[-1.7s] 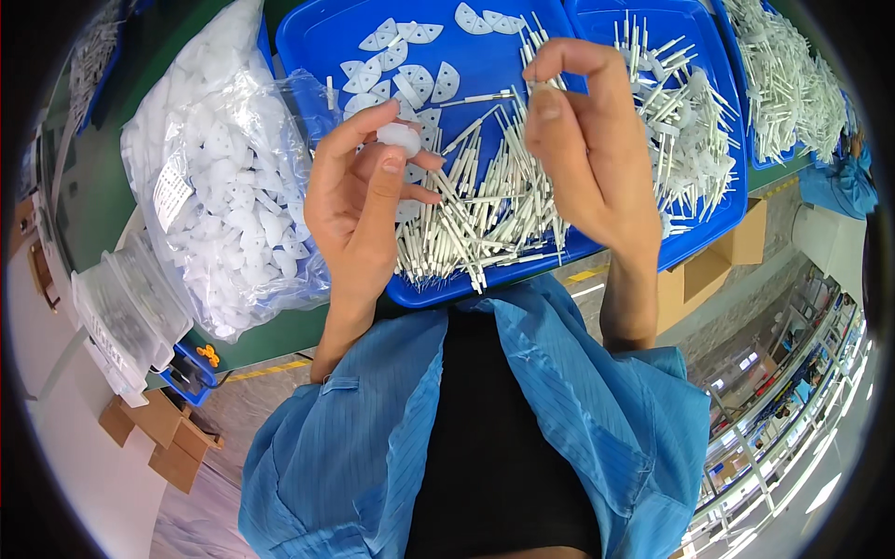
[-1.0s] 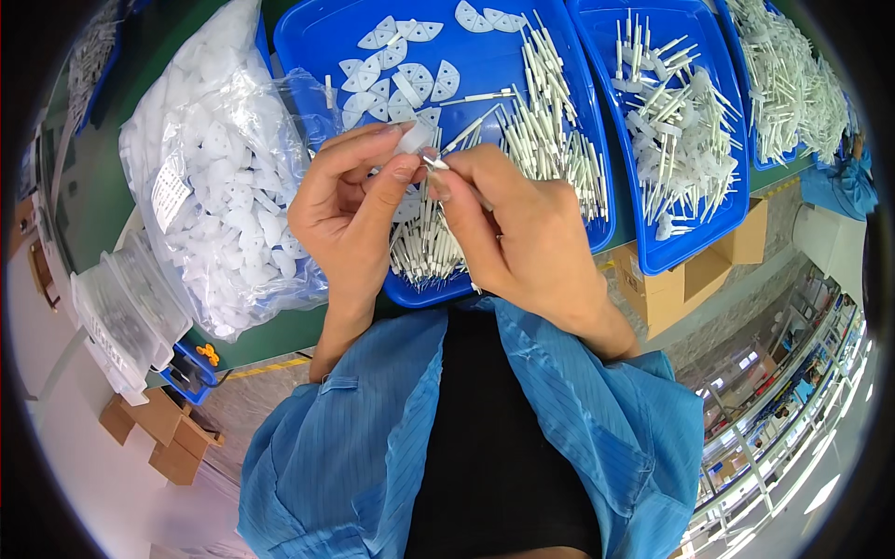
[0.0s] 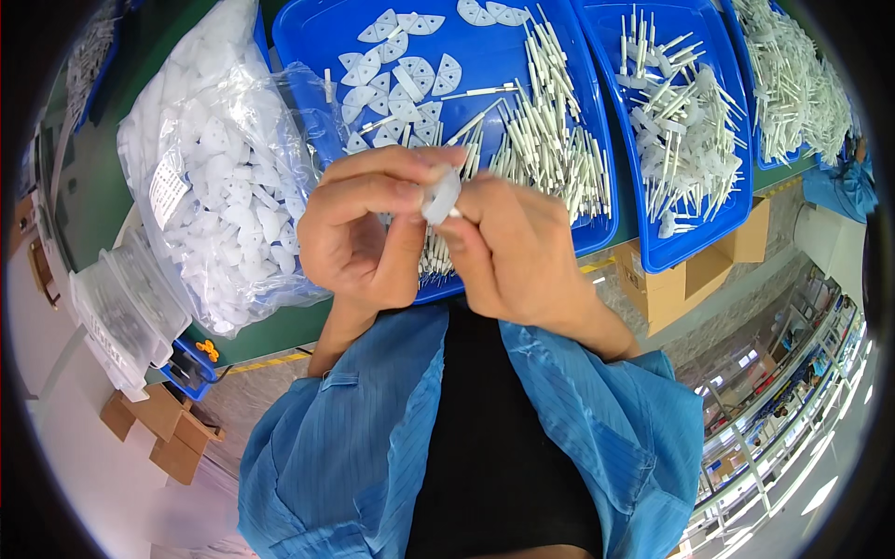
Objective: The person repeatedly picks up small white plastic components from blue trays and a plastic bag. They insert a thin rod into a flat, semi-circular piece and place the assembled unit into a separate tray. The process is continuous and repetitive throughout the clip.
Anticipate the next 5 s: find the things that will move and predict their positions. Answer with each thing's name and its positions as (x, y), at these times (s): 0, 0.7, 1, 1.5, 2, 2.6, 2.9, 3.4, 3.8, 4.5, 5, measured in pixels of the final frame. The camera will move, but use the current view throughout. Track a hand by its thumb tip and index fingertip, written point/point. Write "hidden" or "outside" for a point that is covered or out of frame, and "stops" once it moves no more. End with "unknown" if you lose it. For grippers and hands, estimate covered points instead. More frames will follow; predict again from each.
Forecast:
white semicircular plastic piece: (442, 196) (441, 179) (436, 179) (413, 167) (408, 151) (436, 163) (432, 176) (452, 188) (445, 203) (384, 127) (404, 127)
thin white rod: (459, 215) (465, 209) (451, 209) (425, 210) (398, 212) (449, 227) (452, 232) (440, 259) (467, 257) (392, 190) (410, 194)
thin white rod: (481, 91) (481, 91) (481, 91) (477, 84) (448, 191) (458, 181) (454, 189) (460, 206) (436, 197) (399, 183) (420, 185)
left hand: (416, 200)/(396, 191) (466, 216)/(420, 177) (460, 208)/(460, 208) (419, 200)/(386, 171) (371, 157)/(376, 134) (431, 188)/(406, 153) (429, 201)/(401, 163) (444, 232)/(415, 188) (450, 235)/(425, 179) (358, 155)/(351, 122) (371, 151)/(372, 119)
right hand: (434, 230)/(447, 210) (457, 225)/(459, 196) (451, 198)/(455, 204) (506, 95)/(515, 92) (448, 208)/(464, 171) (451, 202)/(460, 186) (448, 213)/(444, 197) (438, 221)/(452, 204) (454, 225)/(460, 199) (489, 151)/(476, 135) (487, 150)/(496, 129)

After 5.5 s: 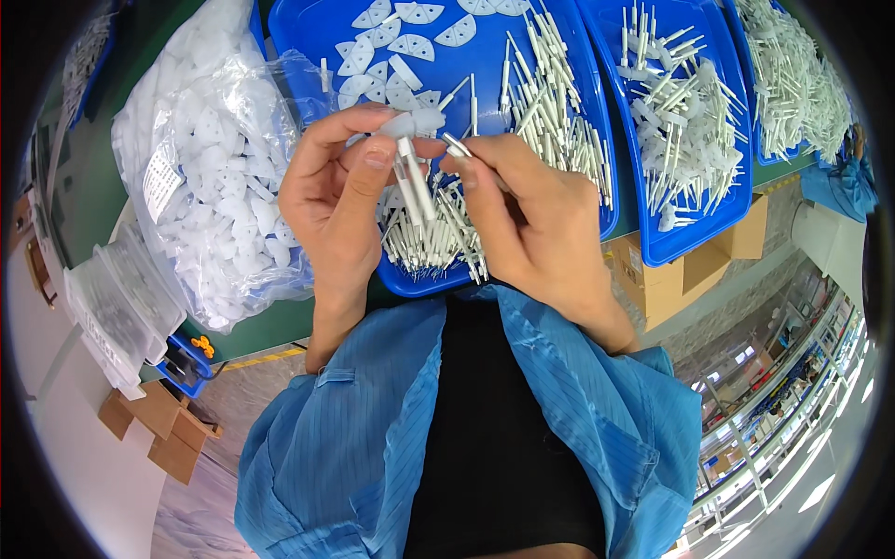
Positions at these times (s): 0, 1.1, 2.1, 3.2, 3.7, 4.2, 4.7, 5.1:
white semicircular plastic piece: (413, 124) (419, 157) (462, 178) hidden hidden hidden hidden hidden
thin white rod: (478, 164) (455, 164) hidden hidden hidden hidden hidden hidden
white semicircular plastic piece: hidden hidden hidden hidden (352, 123) (378, 149) (399, 124) (402, 121)
thin white rod: hidden hidden hidden hidden (451, 130) (455, 156) (433, 161) (461, 179)
left hand: (375, 144)/(376, 115) (422, 180)/(399, 138) (454, 196)/(434, 170) (405, 107)/(402, 74) (360, 131)/(334, 91) (405, 162)/(386, 109) (391, 143)/(372, 99) (395, 148)/(369, 123)
right hand: (462, 172)/(466, 161) (444, 183)/(448, 163) (454, 185)/(455, 162) (466, 151)/(450, 118) (481, 151)/(477, 133) (429, 181)/(419, 178) (423, 186)/(430, 163) (431, 176)/(448, 169)

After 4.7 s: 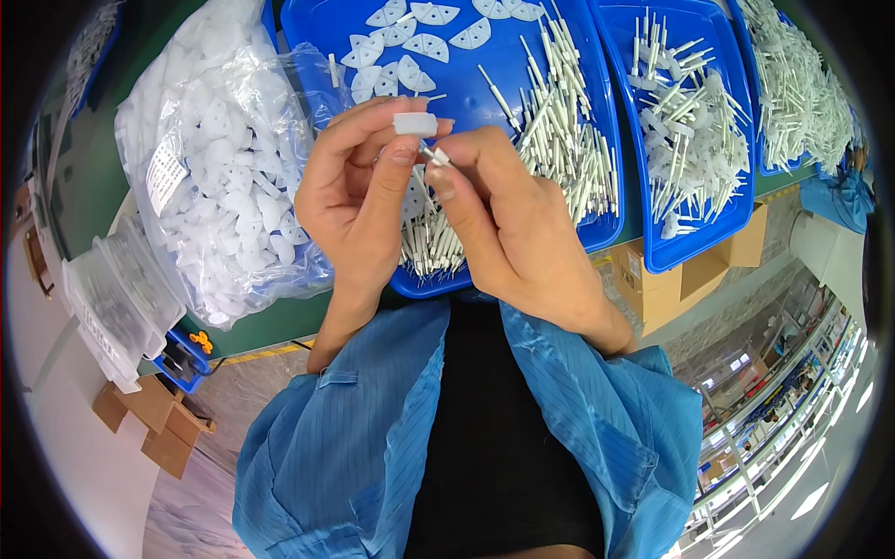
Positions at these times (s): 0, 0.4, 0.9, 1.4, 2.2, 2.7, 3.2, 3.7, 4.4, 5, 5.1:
white semicircular plastic piece: (415, 124) (419, 122) (427, 123) (442, 137) (441, 180) (455, 176) (450, 148) (412, 125) (416, 124) (442, 146) (439, 152)
thin white rod: (447, 164) (475, 182) (462, 166) (489, 187) (460, 196) (447, 189) (433, 183) (420, 177) (424, 183) (467, 204) (464, 213)
thin white rod: hidden hidden hidden hidden hidden hidden hidden (559, 133) (464, 157) (471, 154) (478, 174)
left hand: (406, 144)/(389, 98) (410, 149)/(386, 122) (415, 153)/(391, 126) (423, 157)/(408, 131) (428, 176)/(417, 165) (468, 214)/(429, 163) (458, 184)/(458, 182) (395, 143)/(390, 112) (390, 143)/(383, 112) (436, 166)/(417, 133) (436, 174)/(414, 140)
right hand: (437, 188)/(445, 165) (446, 179)/(463, 172) (444, 180)/(463, 178) (464, 185)/(477, 182) (450, 210)/(454, 199) (466, 215)/(460, 184) (475, 136)/(480, 153) (516, 136)/(538, 114) (453, 174)/(460, 162) (470, 179)/(467, 183) (464, 181)/(456, 174)

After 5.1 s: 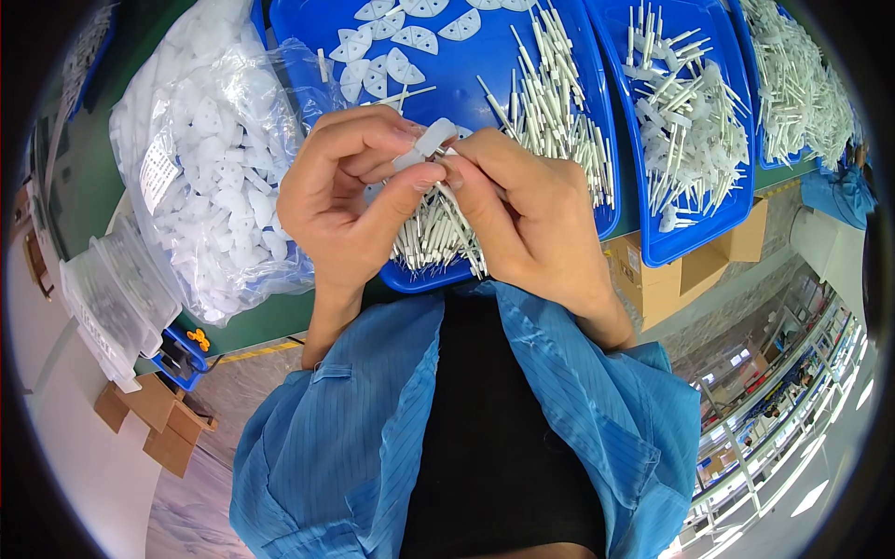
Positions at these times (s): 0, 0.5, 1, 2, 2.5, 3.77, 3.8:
white semicircular plastic piece: (427, 144) (456, 181) (457, 152) (406, 112) (410, 119) (440, 173) (438, 172)
thin white rod: (453, 205) (450, 261) (432, 231) (400, 180) (408, 191) hidden hidden
thin white rod: (467, 165) (464, 202) (446, 191) (413, 170) (420, 177) hidden hidden
thin white rod: hidden hidden hidden (442, 153) (450, 155) (471, 175) (471, 174)
left hand: (424, 166)/(401, 132) (450, 216)/(413, 168) (449, 184)/(425, 153) (372, 129)/(373, 101) (381, 141)/(378, 107) (453, 196)/(424, 151) (449, 196)/(421, 158)
right hand: (452, 172)/(445, 166) (431, 209)/(455, 199) (459, 190)/(449, 173) (443, 177)/(447, 154) (442, 173)/(458, 166) (462, 188)/(468, 161) (461, 190)/(466, 162)

